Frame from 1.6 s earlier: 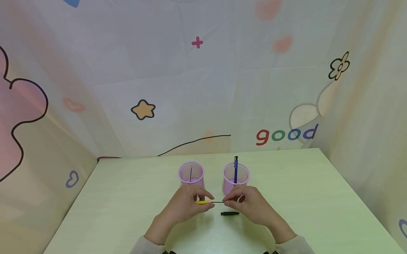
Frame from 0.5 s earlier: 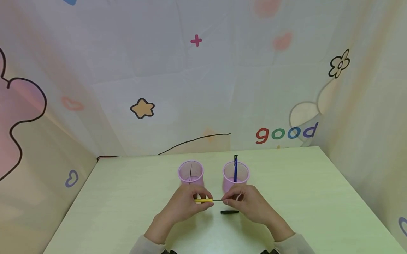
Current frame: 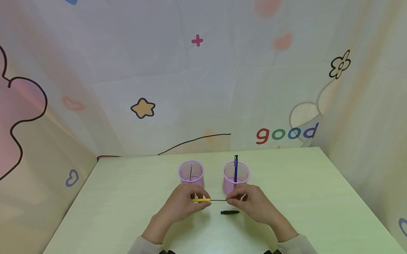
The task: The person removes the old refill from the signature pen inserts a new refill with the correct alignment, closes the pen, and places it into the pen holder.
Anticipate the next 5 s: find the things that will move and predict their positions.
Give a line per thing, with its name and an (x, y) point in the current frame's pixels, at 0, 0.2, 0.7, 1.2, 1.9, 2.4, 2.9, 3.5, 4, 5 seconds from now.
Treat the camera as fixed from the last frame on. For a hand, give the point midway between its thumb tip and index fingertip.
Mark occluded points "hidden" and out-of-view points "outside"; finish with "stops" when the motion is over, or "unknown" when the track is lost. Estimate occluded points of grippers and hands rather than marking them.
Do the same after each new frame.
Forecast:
thin black pen refill: (219, 200) (220, 201) (221, 201) (221, 200) (223, 200) (223, 201) (221, 206) (221, 209) (221, 214) (221, 218)
right hand: (228, 197) (228, 197) (229, 197) (230, 197) (232, 197) (232, 198) (230, 201) (229, 203) (229, 207) (230, 210)

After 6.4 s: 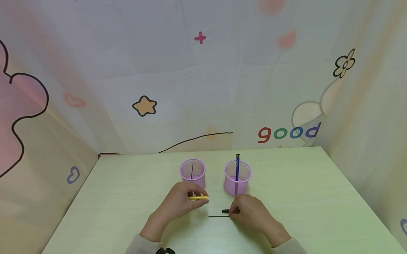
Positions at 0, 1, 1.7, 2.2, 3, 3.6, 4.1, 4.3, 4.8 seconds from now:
right hand: (231, 210) (231, 210) (231, 210) (228, 208) (223, 200) (222, 197) (219, 194) (218, 192) (215, 188)

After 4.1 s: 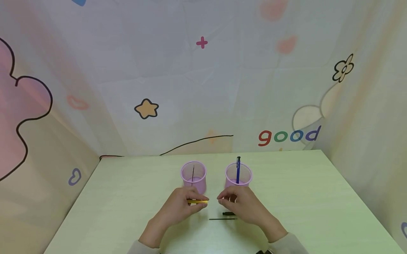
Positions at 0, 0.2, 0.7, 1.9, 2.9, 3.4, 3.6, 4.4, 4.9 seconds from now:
right hand: (220, 196) (219, 195) (216, 190) (205, 174) (199, 170) (198, 170) (197, 170) (200, 168) (200, 166)

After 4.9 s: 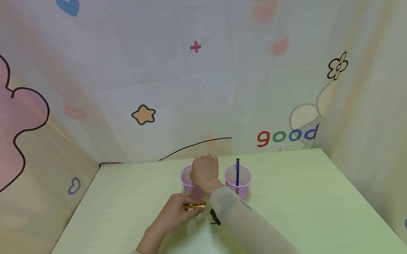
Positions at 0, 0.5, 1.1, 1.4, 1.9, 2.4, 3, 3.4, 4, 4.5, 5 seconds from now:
thin black pen refill: (193, 183) (194, 183) (195, 182) (194, 180) (195, 176) (198, 170) (207, 168) (214, 171) (220, 176) (228, 181) (228, 183)
right hand: (199, 169) (199, 170) (195, 168) (194, 165) (197, 163) (201, 161) (211, 162) (218, 164) (225, 169) (233, 176) (236, 183)

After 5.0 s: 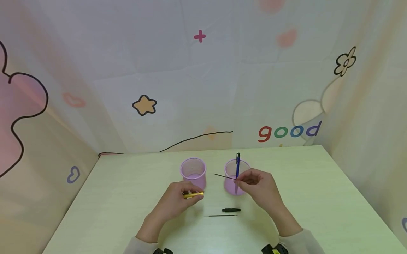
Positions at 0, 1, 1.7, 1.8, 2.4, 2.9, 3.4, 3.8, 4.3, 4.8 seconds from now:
thin black pen refill: (228, 178) (231, 185) (231, 193) (231, 193) (232, 193) (232, 193) (231, 193) (230, 194) (228, 194) (224, 195)
right hand: (236, 178) (239, 183) (240, 187) (240, 188) (241, 188) (242, 189) (240, 189) (239, 189) (238, 190) (234, 190)

